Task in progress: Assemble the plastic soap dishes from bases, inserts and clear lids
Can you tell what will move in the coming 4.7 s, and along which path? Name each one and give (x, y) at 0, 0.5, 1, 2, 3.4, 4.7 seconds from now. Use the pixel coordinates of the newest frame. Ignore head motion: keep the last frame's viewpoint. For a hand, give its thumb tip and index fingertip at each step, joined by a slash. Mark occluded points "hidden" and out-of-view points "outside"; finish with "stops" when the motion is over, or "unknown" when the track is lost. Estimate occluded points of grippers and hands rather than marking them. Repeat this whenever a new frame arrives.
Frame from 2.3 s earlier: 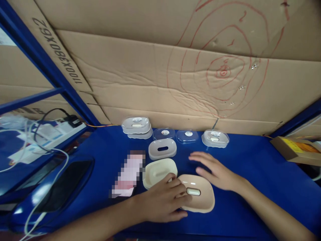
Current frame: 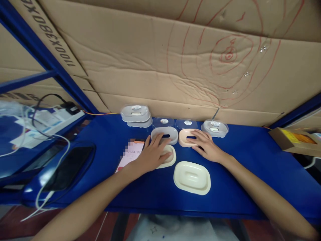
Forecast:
grey slotted insert: (215, 129) (215, 129) (215, 129) (210, 136) (189, 168) (188, 168)
cream soap dish base: (192, 177) (190, 178) (194, 160) stops
clear lid with sticker: (215, 126) (215, 126) (215, 126) (211, 133) (207, 129) (208, 126)
left hand: (170, 152)/(171, 140) (181, 172)/(185, 154) (179, 176)/(184, 166) (182, 176)/(181, 146) (181, 197)/(184, 152) (182, 192)/(181, 147)
right hand: (193, 146)/(186, 140) (199, 207)/(183, 172) (201, 172)/(192, 155) (208, 148)/(215, 127) (212, 136)/(210, 128) (192, 193)/(184, 160)

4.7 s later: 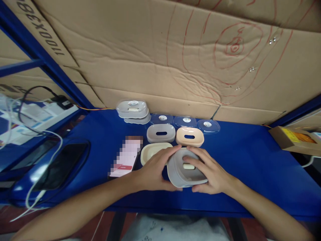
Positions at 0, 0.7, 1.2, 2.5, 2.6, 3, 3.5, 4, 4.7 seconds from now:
grey slotted insert: (161, 133) (161, 133) (161, 133) (161, 133) (161, 133) (161, 133) (161, 133) (159, 133) (159, 154)
grey slotted insert: (187, 167) (220, 135) (216, 141) (215, 138) stops
cream soap dish base: hidden (185, 171) (191, 181) (224, 158) (223, 159) (222, 159) (217, 156) (224, 157) (224, 157)
left hand: (181, 192)/(180, 146) (180, 195)/(185, 152) (180, 206)/(193, 168) (178, 177)/(185, 163) (178, 177)/(184, 165) (178, 177)/(184, 166) (164, 145)/(165, 131) (159, 141)/(160, 128) (158, 165)/(161, 142)
right hand: (191, 194)/(184, 159) (218, 146)/(220, 131) (216, 150)/(211, 137) (230, 171)/(223, 159) (229, 172)/(222, 161) (230, 169)/(219, 160) (210, 159)/(203, 151) (191, 178)/(180, 164) (191, 176)/(183, 159)

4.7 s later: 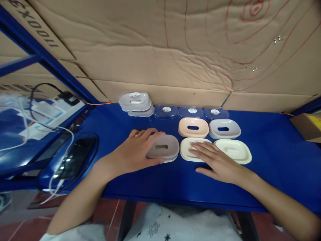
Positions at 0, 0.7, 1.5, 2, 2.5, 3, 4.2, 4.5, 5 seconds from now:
grey slotted insert: (162, 147) (167, 150) (168, 148) (167, 148) (167, 146) (167, 144) (170, 145) (171, 143) (169, 146)
left hand: (163, 158)/(165, 135) (162, 166)/(171, 139) (162, 162)/(174, 138) (162, 161)/(172, 134) (162, 159)/(172, 133) (165, 157)/(170, 130) (165, 159)/(172, 137) (166, 155)/(175, 139) (171, 157)/(172, 144)
right hand: (197, 168)/(188, 152) (199, 162)/(191, 150) (200, 161)/(192, 151) (200, 161)/(192, 151) (200, 162)/(192, 151) (201, 162)/(192, 151) (200, 162)/(193, 152) (200, 162)/(193, 151) (197, 158)/(192, 149)

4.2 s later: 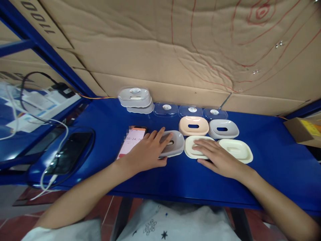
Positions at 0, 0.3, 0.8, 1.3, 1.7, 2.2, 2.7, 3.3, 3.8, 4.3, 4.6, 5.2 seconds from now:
grey slotted insert: (170, 143) (171, 140) (170, 143) (167, 143) (163, 144) (163, 145) (163, 147) (165, 150) (164, 150) (167, 142) (165, 124) (166, 124)
clear lid with sticker: (166, 109) (166, 109) (166, 109) (166, 109) (163, 113) (165, 138) (163, 144) (164, 147) (164, 147) (166, 140) (165, 122) (166, 122)
left hand: (164, 157)/(172, 135) (165, 153)/(174, 137) (170, 155)/(171, 142) (167, 159)/(172, 141) (158, 155)/(167, 127) (154, 156)/(165, 121) (156, 158)/(169, 129) (156, 161)/(168, 135) (159, 158)/(168, 134) (161, 151)/(168, 129) (161, 133)/(165, 120) (163, 130)/(167, 122)
right hand: (199, 160)/(192, 150) (199, 160)/(192, 150) (196, 156)/(191, 147) (170, 125)/(163, 113) (165, 124)/(163, 106) (173, 153)/(166, 129) (168, 157)/(159, 137) (167, 162)/(159, 140) (165, 163)/(159, 138) (197, 153)/(190, 143) (196, 154)/(191, 147) (194, 156)/(189, 152)

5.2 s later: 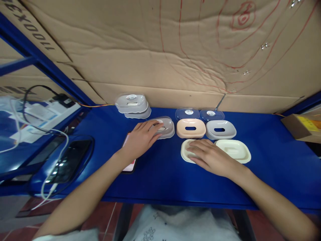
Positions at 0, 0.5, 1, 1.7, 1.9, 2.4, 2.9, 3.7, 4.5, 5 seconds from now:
peach slotted insert: (191, 129) (191, 129) (191, 129) (191, 129) (191, 129) (188, 139) (179, 152) (178, 156) (179, 146) (182, 152)
grey slotted insert: (162, 128) (163, 128) (160, 121) (161, 116) stops
cream soap dish base: (194, 151) (194, 151) (194, 151) (188, 151) (185, 155) (180, 156) (178, 164) hidden hidden hidden
clear lid with sticker: (162, 126) (163, 126) (160, 118) (161, 113) stops
clear lid with sticker: (188, 114) (188, 114) (188, 114) (188, 114) (188, 114) (188, 114) (188, 114) (188, 114) (197, 129) (181, 148)
left hand: (160, 134)/(163, 126) (160, 136)/(166, 130) (160, 136)/(162, 129) (172, 164)/(178, 148) (171, 167)/(171, 159) (170, 165)/(178, 142) (170, 165)/(180, 142) (168, 168)/(179, 147) (172, 162)/(174, 135) (175, 165)/(174, 129)
right hand: (191, 158)/(186, 154) (190, 158)/(185, 155) (190, 158)/(184, 154) (188, 163)/(177, 152) (197, 144)/(187, 134) (191, 153)/(187, 145) (184, 166)/(178, 159) (186, 133)/(185, 120) (195, 142)/(197, 125) (188, 173)/(183, 140)

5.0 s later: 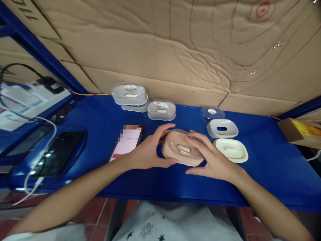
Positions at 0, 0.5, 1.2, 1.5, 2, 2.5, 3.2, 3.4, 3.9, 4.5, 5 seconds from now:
peach slotted insert: (183, 149) (181, 150) (179, 153) (178, 160) (179, 158) (185, 155) (184, 143) (176, 136) (185, 131) (192, 117) (192, 117)
cream soap dish base: (231, 150) (231, 150) (231, 150) (231, 150) (231, 150) (231, 150) (231, 150) (231, 150) (231, 150) (231, 150) (223, 153)
clear lid with sticker: (183, 145) (181, 146) (179, 150) (179, 156) (179, 160) (187, 164) (185, 152) (177, 134) (186, 127) (193, 114) (193, 114)
left hand: (176, 163)/(176, 126) (175, 165)/(180, 127) (176, 173)/(183, 131) (174, 183)/(185, 142) (176, 178)/(186, 142) (169, 159)/(186, 166) (179, 159)/(177, 133) (170, 132)/(170, 126) (170, 137)/(168, 123) (173, 143)/(174, 133) (175, 147)/(178, 141)
right hand: (188, 171)/(185, 138) (189, 166)/(183, 141) (188, 166)/(185, 138) (190, 171)/(182, 145) (187, 175)/(178, 146) (197, 156)/(189, 132) (197, 155)/(201, 125) (189, 156)/(200, 126) (195, 141)/(191, 126) (181, 147)/(180, 131) (211, 135)/(214, 136)

